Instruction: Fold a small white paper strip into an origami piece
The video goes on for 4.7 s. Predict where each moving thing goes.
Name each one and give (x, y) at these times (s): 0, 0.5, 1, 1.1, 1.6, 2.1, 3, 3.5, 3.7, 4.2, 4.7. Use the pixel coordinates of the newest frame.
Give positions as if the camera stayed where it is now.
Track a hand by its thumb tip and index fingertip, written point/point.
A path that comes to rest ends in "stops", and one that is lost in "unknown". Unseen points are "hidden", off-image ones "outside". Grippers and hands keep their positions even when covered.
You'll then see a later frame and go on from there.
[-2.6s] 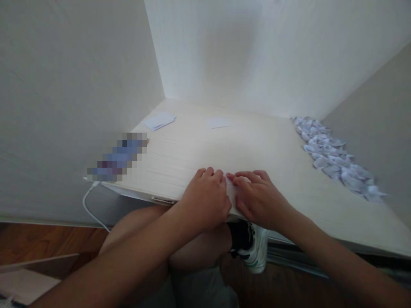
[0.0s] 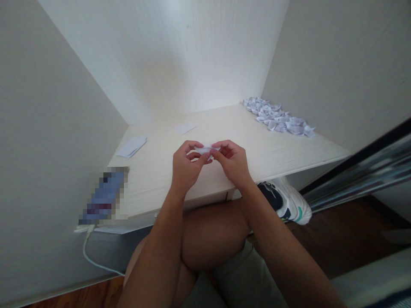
left hand: (213, 153)/(203, 148) (216, 153)/(211, 149) (212, 151)/(205, 146) (212, 152)/(204, 143) (204, 152)/(196, 141) (201, 150)/(191, 143) (210, 153)/(207, 146) (211, 155)/(205, 147) (211, 153)/(207, 149) stops
right hand: (209, 151)/(211, 148) (210, 151)/(210, 151) (210, 150)/(218, 141) (210, 151)/(217, 142) (208, 152)/(216, 146) (210, 151)/(219, 148) (207, 153)/(207, 146) (207, 153)/(208, 147) (208, 151)/(208, 152) stops

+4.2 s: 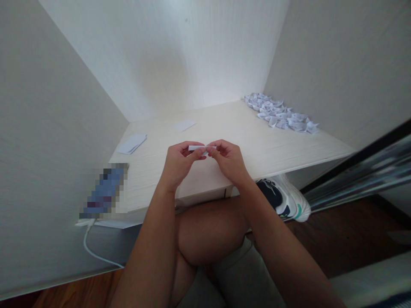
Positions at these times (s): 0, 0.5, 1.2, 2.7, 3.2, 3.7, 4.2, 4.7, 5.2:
small folded white paper: (201, 149) (200, 148) (198, 152) (210, 142) (211, 142) (209, 143) (210, 143) (213, 148) (213, 150)
left hand: (208, 148)/(205, 146) (208, 147)/(206, 147) (207, 147)/(200, 151) (214, 140)/(208, 142) (207, 136)/(205, 139) (203, 138)/(202, 136) (203, 137)/(202, 138) (206, 146)/(205, 146) (209, 149)/(207, 151)
right hand: (205, 147)/(206, 150) (205, 147)/(205, 151) (204, 148)/(206, 154) (216, 137)/(213, 150) (209, 146)/(212, 152) (211, 145)/(210, 148) (215, 142)/(215, 144) (214, 149)/(215, 149) (215, 151)/(215, 153)

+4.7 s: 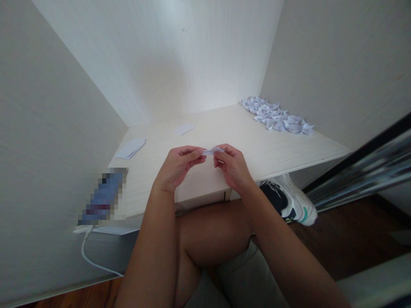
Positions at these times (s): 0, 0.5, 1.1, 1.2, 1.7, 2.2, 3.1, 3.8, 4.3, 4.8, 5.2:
small folded white paper: (212, 151) (212, 153) (212, 153) (209, 153) (207, 154) (196, 165) (196, 165) (201, 162) (202, 153) stops
left hand: (205, 149)/(204, 150) (208, 152)/(206, 154) (207, 157)/(206, 154) (207, 157)/(205, 154) (201, 158)/(198, 155) (190, 168)/(187, 166) (188, 170)/(189, 167) (194, 172)/(193, 168) (194, 161)/(194, 160) stops
right hand: (213, 152)/(214, 152) (214, 154)/(214, 156) (210, 154)/(213, 158) (212, 148)/(214, 155) (214, 148)/(213, 153) (201, 164)/(206, 165) (200, 164)/(208, 159) (206, 159)/(215, 157) (209, 158)/(212, 155) stops

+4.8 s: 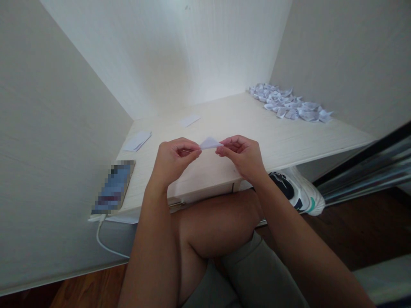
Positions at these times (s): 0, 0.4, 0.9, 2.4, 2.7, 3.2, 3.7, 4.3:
small folded white paper: (209, 143) (209, 144) (212, 144) (225, 137) (224, 141) (228, 142) stops
left hand: (202, 151)/(202, 151) (201, 151)/(201, 152) (205, 148)/(198, 143) (223, 135)/(219, 132) (222, 142)/(221, 136) (225, 144)/(224, 141) (225, 145)/(227, 142) (223, 146)/(231, 146)
right hand: (214, 149)/(222, 144) (216, 148)/(220, 146) (220, 147)/(226, 141) (231, 138)/(231, 135) (231, 137)/(228, 138) (229, 142)/(229, 138) (231, 143)/(230, 136) (232, 142)/(232, 132)

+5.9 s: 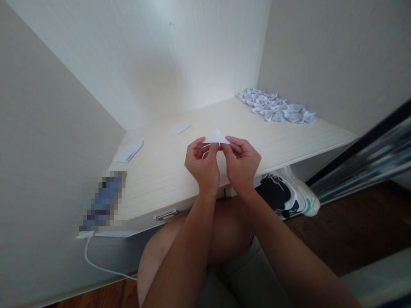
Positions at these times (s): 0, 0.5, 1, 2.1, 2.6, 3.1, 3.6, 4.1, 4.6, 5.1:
small folded white paper: (216, 138) (210, 141) (210, 142) (217, 143) (220, 140) (224, 137) (214, 145) (207, 147) (221, 138) (220, 140)
left hand: (216, 142)/(204, 139) (209, 143)/(198, 141) (208, 144)/(202, 143) (211, 141)/(208, 142) (218, 142)/(219, 137) (221, 141)/(222, 137) (220, 148)/(207, 135) (213, 149)/(204, 142) (219, 148)/(216, 138) (215, 147)/(218, 138)
right hand: (222, 143)/(224, 137) (219, 148)/(214, 140) (218, 147)/(215, 138) (223, 142)/(222, 142) (223, 141)/(221, 141) (222, 140)/(223, 138) (210, 149)/(216, 143) (205, 156)/(209, 150) (218, 146)/(219, 144) (217, 149)/(218, 149)

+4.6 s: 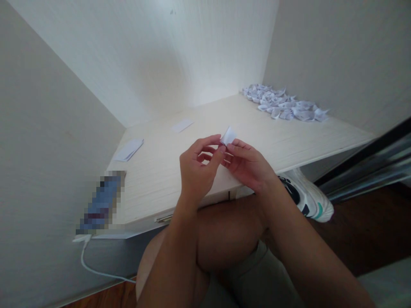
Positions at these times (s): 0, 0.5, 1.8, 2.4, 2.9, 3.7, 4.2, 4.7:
small folded white paper: (228, 137) (226, 140) (218, 150) (219, 149) (219, 149) (217, 152) (216, 161) (212, 160)
left hand: (225, 148)/(222, 137) (221, 147)/(225, 137) (217, 145)/(217, 147) (218, 147)/(217, 148) (213, 148)/(214, 155) (211, 152)/(214, 157) (215, 157)/(215, 161) (212, 154)/(212, 157)
right hand: (224, 146)/(224, 144) (223, 149)/(223, 150) (208, 157)/(215, 161) (208, 154)/(213, 162) (208, 155)/(214, 163) (208, 159)/(212, 165) (202, 164)/(212, 172) (204, 161)/(212, 169)

